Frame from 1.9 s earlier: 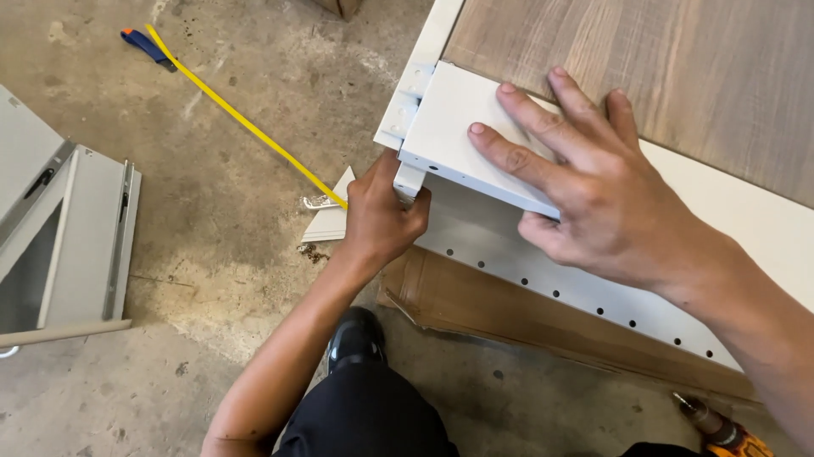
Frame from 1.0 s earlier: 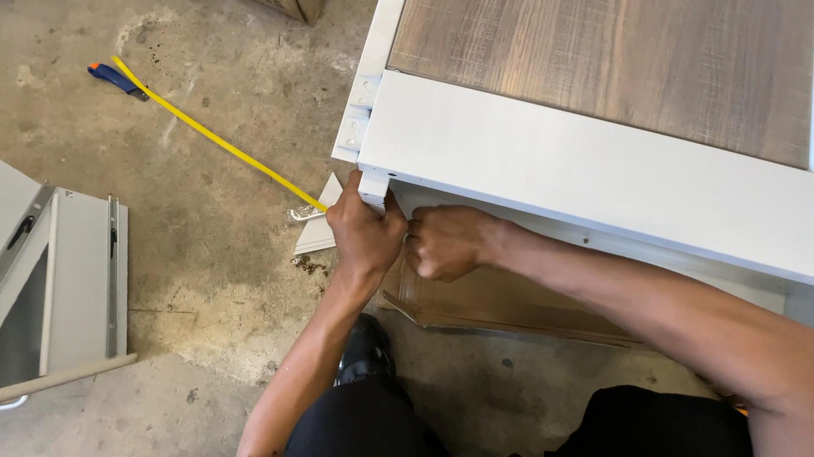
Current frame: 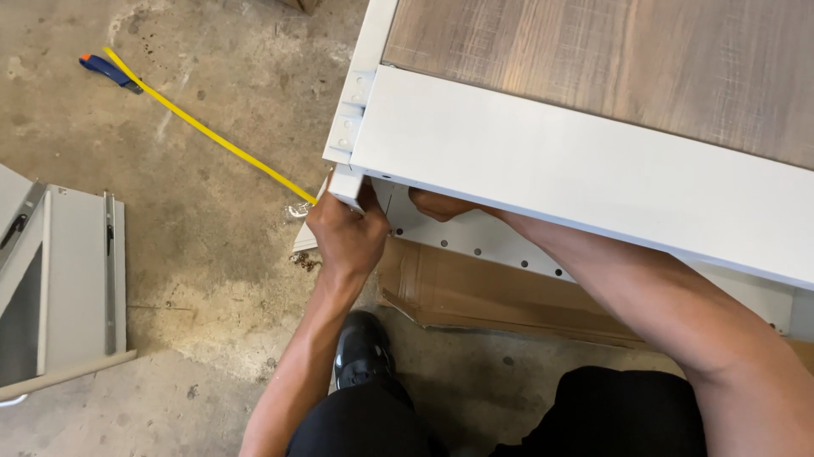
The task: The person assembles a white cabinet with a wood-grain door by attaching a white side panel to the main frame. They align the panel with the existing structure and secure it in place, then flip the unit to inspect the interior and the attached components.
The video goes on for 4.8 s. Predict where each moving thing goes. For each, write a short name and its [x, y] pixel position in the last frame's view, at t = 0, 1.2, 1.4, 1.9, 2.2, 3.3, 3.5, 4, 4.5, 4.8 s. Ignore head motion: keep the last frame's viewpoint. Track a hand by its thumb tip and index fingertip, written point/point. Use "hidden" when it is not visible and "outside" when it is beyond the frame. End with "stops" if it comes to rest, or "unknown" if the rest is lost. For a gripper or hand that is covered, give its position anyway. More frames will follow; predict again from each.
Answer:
white front frame with wood-grain door: [598, 95] [598, 95] [598, 95] [598, 95] [598, 95] outside outside outside outside outside
plain white side panel: [346, 185] [384, 207] stops
white base panel with holes: [560, 258] [609, 269] [609, 269] [614, 271] [620, 254] outside outside [754, 280] [673, 252] [656, 250]
right hand: [423, 201]/[445, 201] [811, 363]/outside outside outside outside outside outside outside outside outside

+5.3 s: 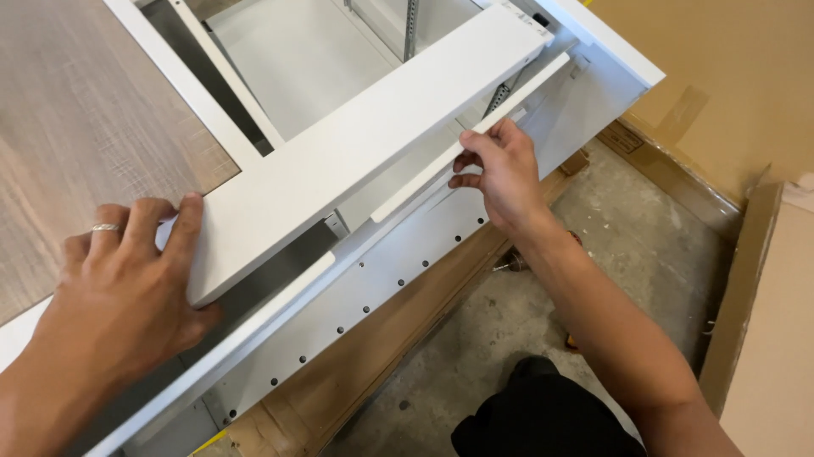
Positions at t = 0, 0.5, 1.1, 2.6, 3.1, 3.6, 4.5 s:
white front frame with wood-grain door: [146, 121] [140, 111] [20, 173] hidden hidden [237, 123] [249, 117]
plain white side panel: [166, 450] [166, 450] [166, 450] outside outside outside outside
white side panel with drawer rails: [560, 38] [560, 38] outside hidden hidden hidden hidden
white base panel with holes: [369, 260] [376, 256] [392, 271] [392, 271] [392, 271] hidden hidden
left hand: [214, 322]/[189, 198] [208, 305]/[188, 185] [173, 328]/[119, 239] outside outside outside outside
right hand: [464, 134]/[479, 143] [476, 109]/[493, 108] [533, 39]/[576, 9] unknown

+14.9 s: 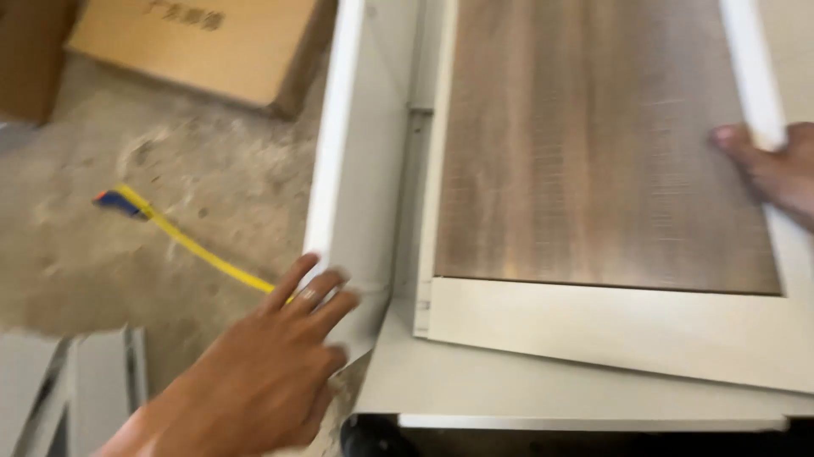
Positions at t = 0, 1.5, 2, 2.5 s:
white front frame with wood-grain door: [617, 178] [616, 151] [579, 138] [570, 145]
plain white side panel: [362, 140] hidden hidden [385, 72]
right hand: [722, 128]/[765, 165] [660, 112]/[656, 132] [626, 116]/[609, 134] [622, 124]/[620, 132]

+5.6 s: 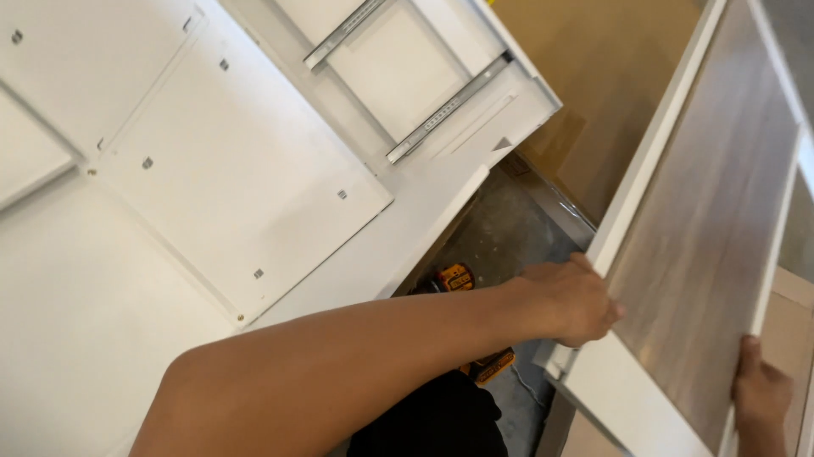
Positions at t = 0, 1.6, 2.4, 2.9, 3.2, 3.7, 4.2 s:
left hand: [623, 310]/[592, 295] outside outside outside outside outside outside

